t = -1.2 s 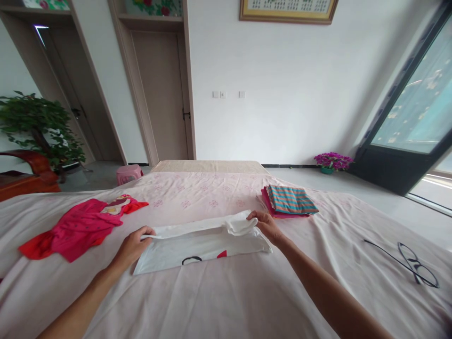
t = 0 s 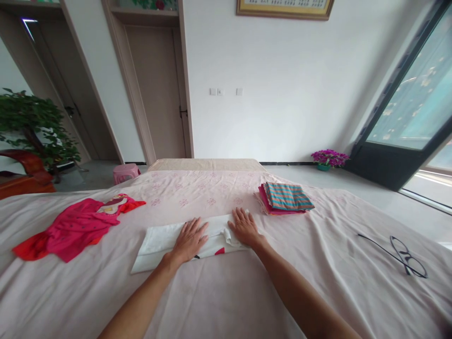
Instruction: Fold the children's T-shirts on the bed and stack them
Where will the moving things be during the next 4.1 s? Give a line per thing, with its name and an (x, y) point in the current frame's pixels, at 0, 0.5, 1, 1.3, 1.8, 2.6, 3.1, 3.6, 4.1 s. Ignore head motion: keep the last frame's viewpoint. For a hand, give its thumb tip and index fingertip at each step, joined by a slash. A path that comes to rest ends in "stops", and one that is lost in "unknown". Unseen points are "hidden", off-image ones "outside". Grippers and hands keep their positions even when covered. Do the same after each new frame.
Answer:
white T-shirt with red and black lettering: (198, 241) (199, 241) (195, 242) (193, 241) (194, 241) (216, 237) (221, 236) (221, 235) (218, 238)
left hand: (206, 237)/(207, 224) (175, 244)/(175, 229) (154, 235)/(152, 229) (152, 236)/(143, 234) (152, 243)/(149, 242) (201, 225)/(200, 226) (212, 226)/(213, 220) (209, 232)/(207, 219) unknown
right hand: (230, 223)/(233, 212) (229, 226)/(229, 211) (232, 231)/(229, 219) (234, 224)/(235, 212) (226, 230)/(225, 216) (229, 233)/(227, 221) (229, 233)/(227, 222) (228, 235)/(225, 224) (223, 239)/(220, 224)

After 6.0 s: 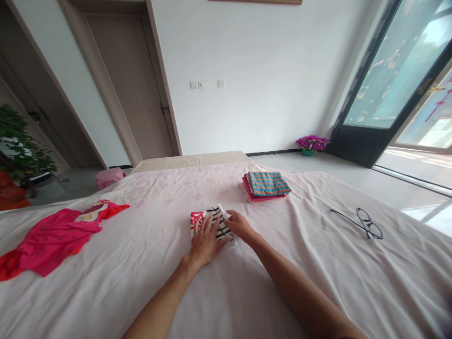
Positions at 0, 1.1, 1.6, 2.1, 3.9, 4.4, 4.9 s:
white T-shirt with red and black lettering: (213, 226) (211, 227) (210, 228) (209, 229) (264, 177) stops
left hand: (227, 238)/(220, 218) (220, 230)/(222, 218) (214, 227)/(219, 221) (207, 238)/(202, 219) (183, 241)/(184, 228) stops
right hand: (227, 222)/(226, 212) (236, 233)/(230, 234) (217, 213)/(216, 202) (218, 226)/(220, 213) (267, 179)/(274, 177) (266, 180)/(268, 176) (261, 175)/(259, 170)

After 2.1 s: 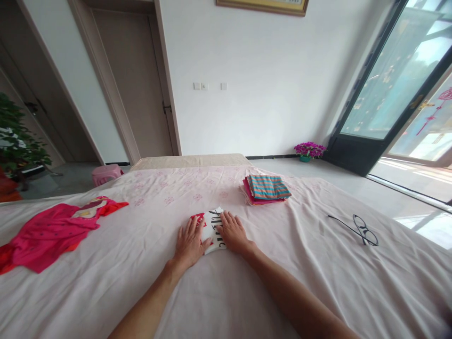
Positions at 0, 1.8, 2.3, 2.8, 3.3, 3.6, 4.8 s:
white T-shirt with red and black lettering: (210, 231) (266, 181) (268, 181) stops
pink T-shirt with cartoon girl print: (51, 234) (51, 234) (51, 234) (51, 234) (51, 234) (51, 234) (152, 229)
left hand: (208, 239)/(204, 220) (184, 241)/(185, 228) (184, 241)/(185, 228) (184, 242)/(186, 228) (165, 233)/(167, 219) (84, 229)/(86, 216) (127, 223)/(124, 217)
right hand: (219, 227)/(221, 215) (269, 183)/(276, 181) (267, 184)/(270, 180) (264, 179)/(262, 174) (254, 182)/(254, 175) (225, 218)/(222, 209) (219, 227)/(211, 223)

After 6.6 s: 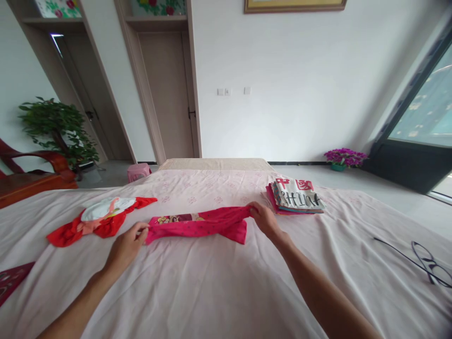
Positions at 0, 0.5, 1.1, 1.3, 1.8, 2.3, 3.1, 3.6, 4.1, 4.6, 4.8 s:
pink T-shirt with cartoon girl print: (199, 224) (200, 232) (204, 230) (205, 232) (198, 224) (196, 182) (208, 227) (209, 229) (208, 226) (205, 221) (204, 220)
right hand: (252, 210)/(248, 210) (248, 210)/(247, 210) (251, 209)/(248, 212) (248, 212)/(248, 215) (250, 199)/(250, 200) (256, 183)/(250, 182) (269, 232)/(265, 234) unknown

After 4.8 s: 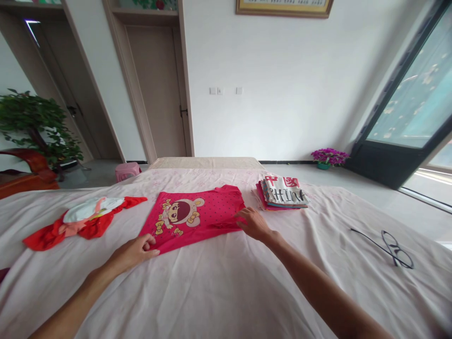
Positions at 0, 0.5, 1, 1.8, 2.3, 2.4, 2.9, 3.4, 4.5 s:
pink T-shirt with cartoon girl print: (196, 218) (196, 218) (200, 229) (202, 231) (203, 231) (204, 230) (199, 227) (200, 226) (197, 228)
left hand: (155, 249)/(154, 246) (147, 252)/(150, 252) (126, 275)/(140, 271) (168, 226)/(165, 216) (169, 225)/(167, 214) (169, 225)/(167, 214) (169, 226)/(167, 216) (156, 238)/(155, 226) (122, 268)/(126, 264)
right hand: (240, 222)/(236, 219) (236, 218)/(235, 222) (253, 264)/(253, 267) (236, 197)/(235, 199) (239, 186)/(240, 187) (241, 185)/(240, 186) (210, 215)/(212, 204) (237, 224)/(237, 210) (261, 257)/(259, 262)

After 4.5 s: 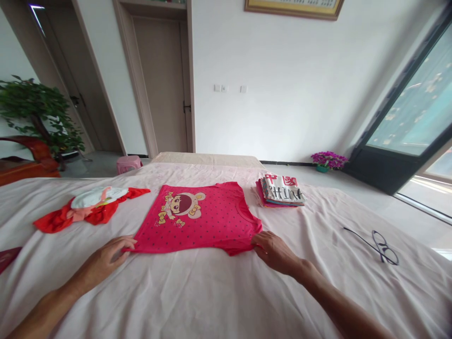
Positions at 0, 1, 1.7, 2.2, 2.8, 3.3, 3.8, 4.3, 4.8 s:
pink T-shirt with cartoon girl print: (199, 218) (200, 204) (203, 220) (205, 221) stops
left hand: (129, 251)/(132, 248) (145, 226)/(153, 223) (155, 239)/(165, 236) (180, 233)/(181, 220) (152, 226)/(154, 224) (164, 226)/(168, 218) (172, 233)/(171, 219) (166, 202)/(167, 198) (171, 198)/(169, 198)
right hand: (258, 246)/(256, 251) (250, 218)/(246, 220) (256, 223)/(247, 221) (243, 225)/(244, 213) (244, 224)/(245, 212) (245, 223)/(248, 212) (239, 227)/(239, 213) (245, 194)/(243, 194) (240, 196)/(238, 196)

